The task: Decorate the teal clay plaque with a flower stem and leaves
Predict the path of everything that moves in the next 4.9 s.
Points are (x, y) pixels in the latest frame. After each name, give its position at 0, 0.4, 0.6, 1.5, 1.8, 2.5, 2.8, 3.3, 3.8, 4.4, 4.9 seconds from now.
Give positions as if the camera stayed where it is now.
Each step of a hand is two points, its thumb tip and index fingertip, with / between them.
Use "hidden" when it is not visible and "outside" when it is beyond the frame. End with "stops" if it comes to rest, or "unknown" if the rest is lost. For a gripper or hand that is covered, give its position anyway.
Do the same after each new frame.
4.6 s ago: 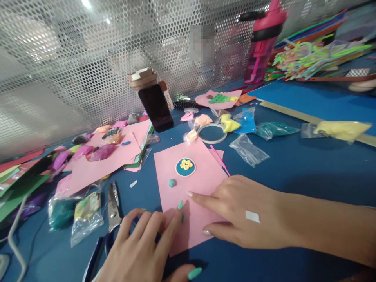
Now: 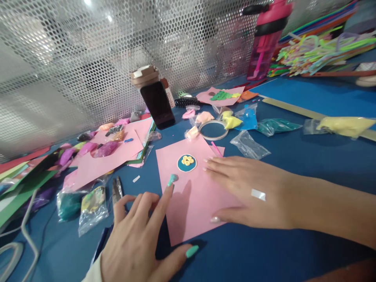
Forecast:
pink paper work sheet: (191, 186) (189, 220) (192, 217) stops
teal clay plaque with yellow flower: (187, 163) (185, 188) stops
thin green clay stem: hidden (170, 200) (182, 224) (180, 235) (150, 243) (176, 221) stops
left hand: (184, 244)/(175, 188) (159, 210)/(174, 194) (161, 225)/(186, 213) (152, 240)/(164, 242) (136, 238)/(144, 254) (162, 230)/(176, 222) (174, 244)/(192, 238) (181, 252)/(202, 242) (176, 252)/(178, 251) (173, 232)/(175, 240) (179, 230)/(186, 239)
right hand: (215, 216)/(206, 172) (208, 272)/(199, 218) (195, 237)/(186, 219) (188, 241)/(183, 238) (186, 228)/(198, 240) (185, 225)/(213, 245) (185, 246)/(215, 261) (184, 260)/(212, 272) (184, 210)/(193, 256) (208, 272)/(225, 274) outside

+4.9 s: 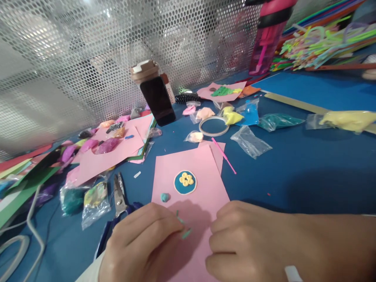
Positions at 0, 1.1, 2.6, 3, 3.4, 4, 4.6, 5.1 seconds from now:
left hand: (179, 223)/(186, 231) (177, 221)/(179, 223) (177, 240)/(185, 230) (173, 234)/(183, 240) (180, 246)/(188, 243) (171, 211)/(173, 214) (169, 222)/(180, 221) (180, 228)/(184, 217)
right hand: outside/(233, 280) (216, 225)/(227, 230) (192, 234)/(190, 247) (189, 239)/(178, 243) (189, 242)/(198, 263) (195, 235)/(200, 236) (200, 253)/(206, 247) (206, 240)/(216, 246)

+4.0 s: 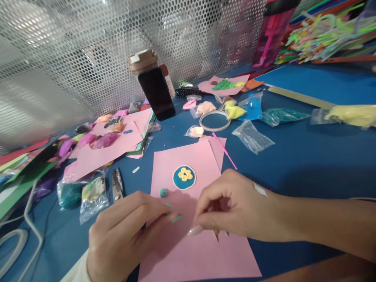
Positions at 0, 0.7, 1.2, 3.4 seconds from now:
left hand: (169, 207)/(171, 210) (168, 218)/(179, 217) (179, 223)/(183, 212) outside/(184, 226)
right hand: (194, 231)/(199, 232) (199, 249)/(205, 243) (205, 235)/(215, 241) (209, 236)/(218, 239)

